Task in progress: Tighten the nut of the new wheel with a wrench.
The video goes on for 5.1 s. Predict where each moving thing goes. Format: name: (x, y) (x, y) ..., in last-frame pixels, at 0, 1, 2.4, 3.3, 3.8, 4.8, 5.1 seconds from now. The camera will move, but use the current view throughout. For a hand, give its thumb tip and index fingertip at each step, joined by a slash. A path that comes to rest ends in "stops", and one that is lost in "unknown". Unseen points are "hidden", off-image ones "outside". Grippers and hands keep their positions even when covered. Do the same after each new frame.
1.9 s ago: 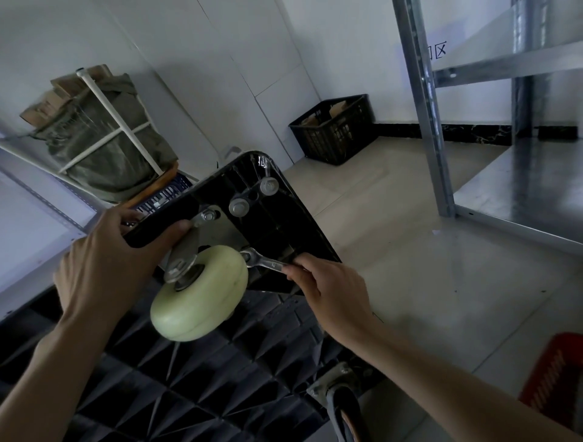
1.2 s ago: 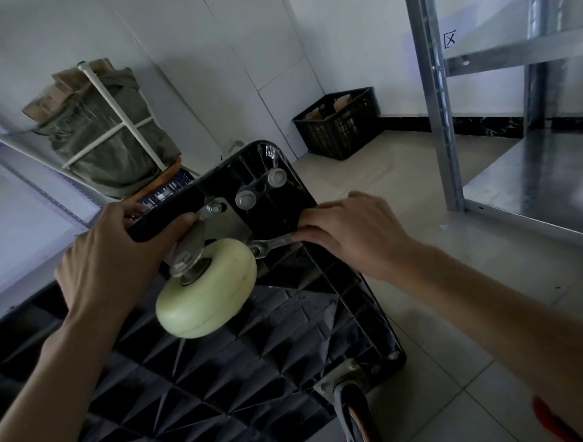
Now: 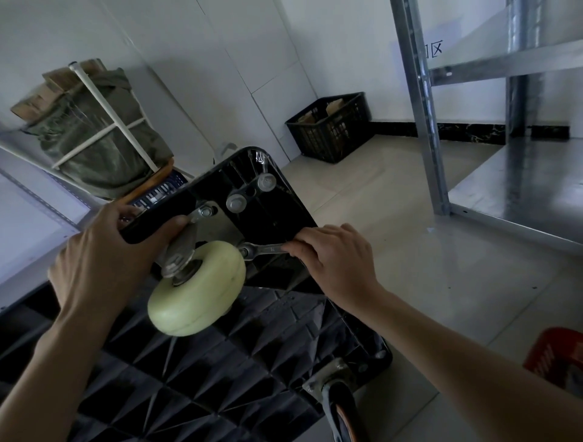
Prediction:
silver open-end wrench: (280, 249) (298, 247) (282, 246) (285, 254) (289, 257) (262, 200) (228, 179)
left hand: (184, 214)/(143, 212) (181, 214)/(139, 212) (181, 216)/(139, 213) (180, 211)/(138, 211) (178, 214)/(135, 211) (115, 228)/(89, 205) (105, 226)/(83, 202)
right hand: (287, 236)/(293, 246) (305, 238)/(314, 243) (284, 243)/(291, 241) (292, 243)/(303, 260) (293, 256)/(300, 260) (261, 213)/(268, 202) (228, 193)/(235, 183)

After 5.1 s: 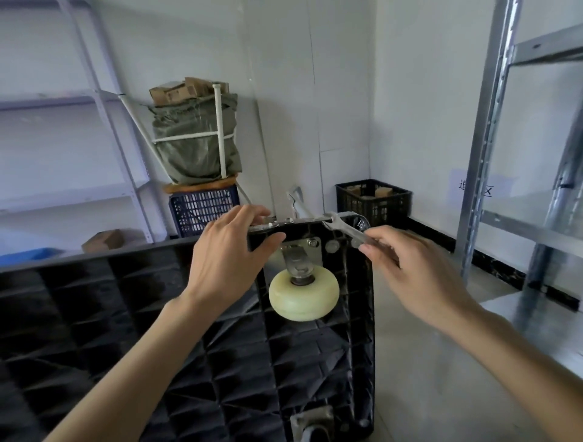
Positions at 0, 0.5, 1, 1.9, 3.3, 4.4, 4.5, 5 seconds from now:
silver open-end wrench: (363, 238) (343, 192) (329, 199) (316, 203) stops
small steel nut: (272, 223) (286, 218) (271, 224) (271, 252) stops
left hand: (281, 231)/(268, 210) (296, 211)/(290, 210) (269, 233)/(266, 218) (273, 255)/(266, 246) (271, 254)/(266, 246) stops
right hand: (364, 246)/(362, 240) (343, 195)/(346, 197) (330, 203)/(333, 203) (314, 204)/(316, 206) stops

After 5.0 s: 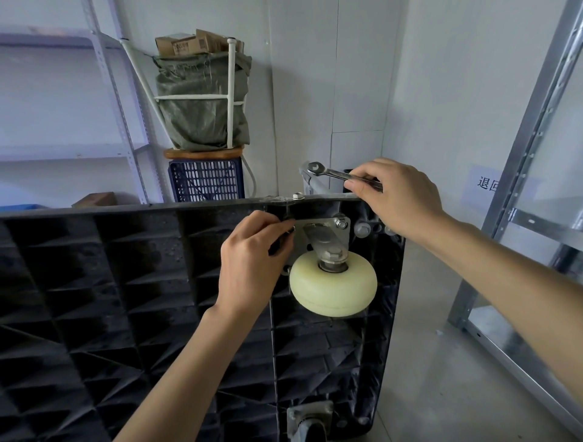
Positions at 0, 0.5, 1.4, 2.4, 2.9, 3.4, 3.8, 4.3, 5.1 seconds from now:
silver open-end wrench: (352, 179) (352, 178) (352, 178) (265, 182) (213, 200) (232, 218) (236, 226) (243, 230) (249, 233)
small steel nut: (292, 227) (296, 227) (292, 228) (284, 229) stops
left hand: (287, 235)/(286, 222) (291, 234)/(292, 217) (291, 232)/(286, 223) (249, 180)/(264, 179) (209, 202)/(218, 216) (227, 220)/(236, 228) (234, 227)/(241, 237) (239, 232)/(247, 245) (246, 234)/(254, 243)
right hand: (349, 176)/(350, 181) (349, 177)/(350, 182) (350, 175)/(351, 182) (262, 196)/(258, 186) (293, 232)/(279, 218) (292, 232)/(285, 228) (284, 231)/(296, 230) (288, 227)/(290, 228) (289, 225)/(289, 224)

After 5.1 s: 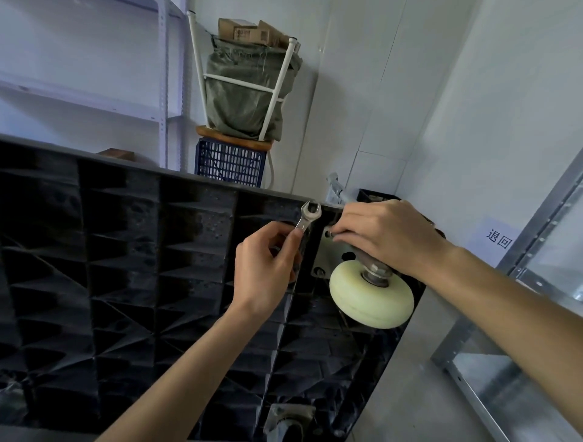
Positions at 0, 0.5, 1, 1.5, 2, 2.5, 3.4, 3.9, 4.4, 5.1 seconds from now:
silver open-end wrench: (300, 229) (298, 232) (297, 232) (301, 236) (299, 239) (304, 251) (319, 257) (308, 228) (303, 247) (304, 242)
left hand: (296, 229)/(301, 239) (294, 232)/(299, 242) (293, 234)/(299, 242) (297, 237)/(302, 248) (295, 240)/(299, 252) (302, 249)/(303, 259) (319, 256)/(319, 270) (328, 218)/(311, 215) (312, 242)/(305, 253) (316, 236)/(305, 243)
right hand: (335, 231)/(335, 230) (332, 230)/(336, 231) (336, 232)/(333, 232) (330, 234)/(336, 230) (329, 233)/(335, 229) (367, 227)/(374, 195) (360, 229)/(364, 199) stops

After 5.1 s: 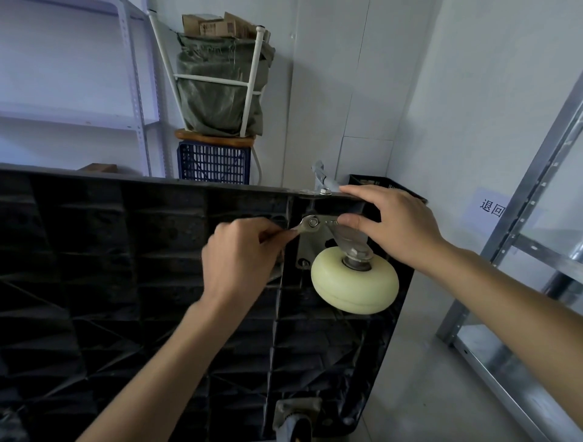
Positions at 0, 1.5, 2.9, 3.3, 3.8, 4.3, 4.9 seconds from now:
silver open-end wrench: (282, 234) (300, 244) (288, 247) (296, 244) (301, 247) (300, 247) (282, 215)
left hand: (293, 227)/(283, 235) (303, 241)/(301, 255) (289, 244)/(285, 257) (296, 243)/(291, 255) (302, 244)/(295, 256) (304, 246)/(294, 259) (301, 208)/(281, 207)

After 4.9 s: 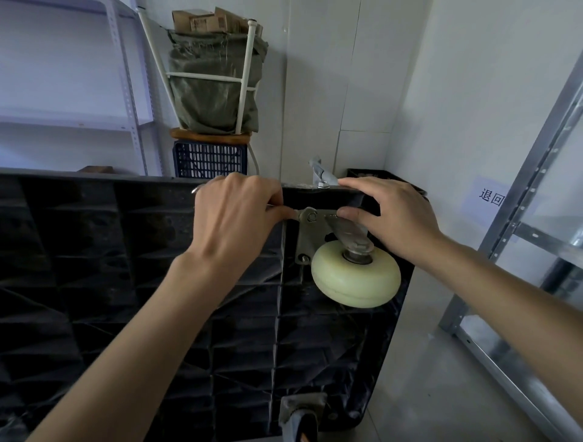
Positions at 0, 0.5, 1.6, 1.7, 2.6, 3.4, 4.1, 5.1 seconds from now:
silver open-end wrench: (280, 211) (297, 203) (299, 235) (300, 235) (307, 265) (283, 213) (277, 209) (302, 237)
left hand: (299, 202)/(279, 202) (320, 196)/(297, 178) (303, 231)/(296, 243) (303, 230)/(296, 244) (310, 234)/(304, 260) (304, 207)/(273, 206) (299, 206)/(281, 206) (304, 235)/(303, 249)

